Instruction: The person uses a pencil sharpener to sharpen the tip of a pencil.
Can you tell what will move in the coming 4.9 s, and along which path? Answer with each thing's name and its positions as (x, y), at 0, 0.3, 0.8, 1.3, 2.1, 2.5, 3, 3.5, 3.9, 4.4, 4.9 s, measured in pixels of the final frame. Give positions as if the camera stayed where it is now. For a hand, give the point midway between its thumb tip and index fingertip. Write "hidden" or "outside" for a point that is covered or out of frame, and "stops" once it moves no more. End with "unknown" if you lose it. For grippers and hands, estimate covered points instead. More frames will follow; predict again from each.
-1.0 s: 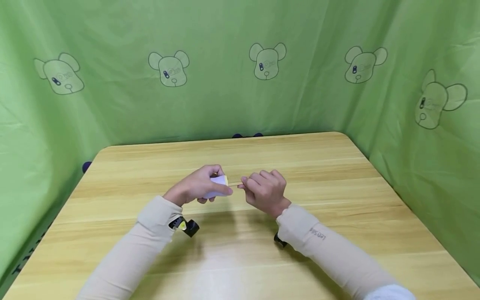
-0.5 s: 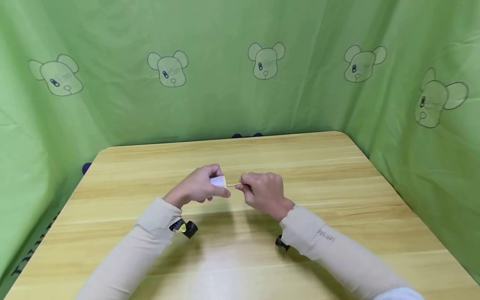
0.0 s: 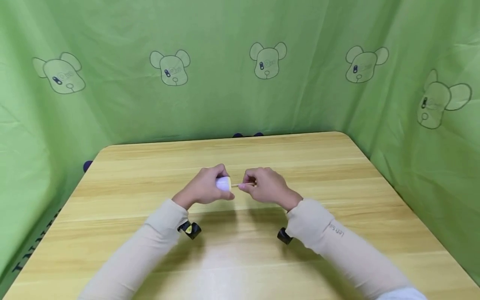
purple and yellow pencil sharpener: (221, 184) (219, 179) (221, 183) (222, 179) (217, 173) (221, 180) (221, 180) (217, 176) (216, 174) (217, 179) (220, 182)
yellow pencil: (253, 184) (253, 177) (255, 180) (253, 178) (251, 171) (255, 178) (253, 178) (250, 173) (252, 172) (253, 177) (253, 184)
left hand: (242, 190) (241, 185) (242, 186) (241, 185) (239, 179) (241, 184) (240, 186) (238, 183) (238, 176) (238, 180) (240, 186)
right hand: (254, 186) (253, 176) (258, 178) (255, 180) (256, 173) (260, 178) (255, 183) (253, 176) (254, 170) (258, 178) (256, 183)

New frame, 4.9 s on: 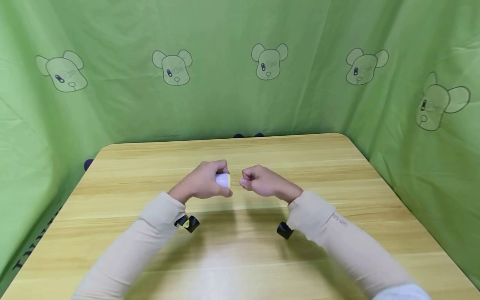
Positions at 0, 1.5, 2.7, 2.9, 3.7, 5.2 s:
yellow pencil: (253, 183) (258, 176) (255, 170) (255, 173) (256, 178) (256, 177)
right hand: (256, 182) (264, 175) (256, 169) (257, 172) (259, 176) (259, 177)

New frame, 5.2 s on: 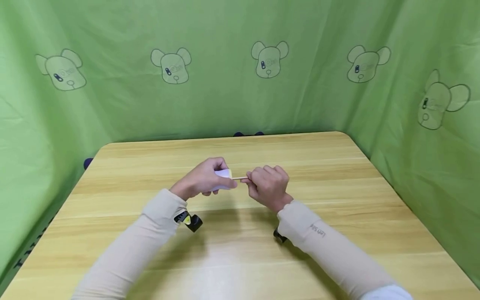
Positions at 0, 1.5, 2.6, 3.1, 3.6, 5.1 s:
purple and yellow pencil sharpener: (221, 178) (225, 177) (222, 176) (227, 187) (217, 171) (219, 174)

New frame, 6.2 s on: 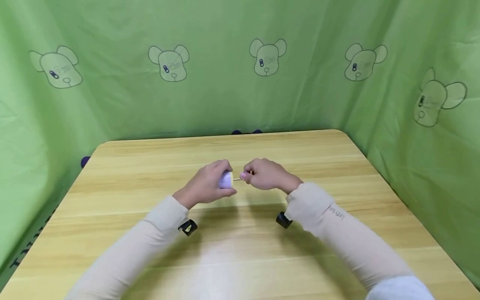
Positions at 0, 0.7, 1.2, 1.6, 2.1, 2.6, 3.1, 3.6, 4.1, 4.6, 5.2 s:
purple and yellow pencil sharpener: (225, 180) (215, 172) (217, 183) (221, 179) (219, 173) (217, 181) (222, 179) stops
right hand: (256, 179) (251, 166) (257, 180) (254, 179) (255, 169) (257, 178) (257, 182) (257, 178) (255, 176) (257, 179) (254, 176)

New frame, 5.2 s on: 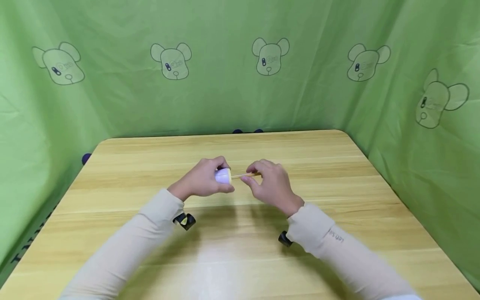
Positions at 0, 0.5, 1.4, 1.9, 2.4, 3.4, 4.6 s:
purple and yellow pencil sharpener: (223, 176) (223, 177) (225, 176) (225, 176) (224, 180) (221, 176) (208, 173)
yellow pencil: (253, 174) (254, 177) (256, 173) (256, 178) (255, 176) (259, 175) (267, 169)
left hand: (243, 181) (243, 182) (245, 179) (245, 180) (245, 182) (239, 178) (226, 173)
right hand: (255, 176) (257, 176) (256, 176) (257, 176) (258, 180) (267, 177) (277, 169)

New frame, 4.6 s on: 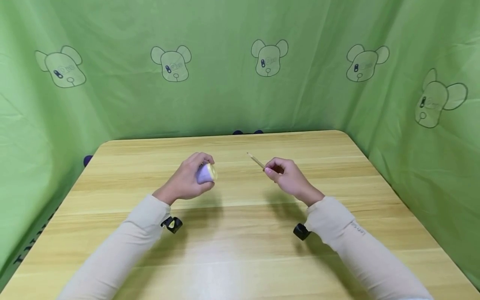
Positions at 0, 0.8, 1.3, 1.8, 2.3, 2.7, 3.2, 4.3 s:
purple and yellow pencil sharpener: (207, 174) (203, 172) (203, 177) (203, 181) (205, 188) (205, 190) (208, 193) (208, 194)
yellow pencil: (266, 169) (279, 173) (279, 177) (281, 184) (282, 190) (280, 193) (279, 195) (277, 196)
left hand: (226, 174) (221, 171) (221, 173) (220, 177) (221, 182) (222, 185) (224, 187) (225, 189)
right hand: (276, 169) (289, 169) (289, 171) (290, 177) (290, 183) (289, 186) (288, 188) (286, 188)

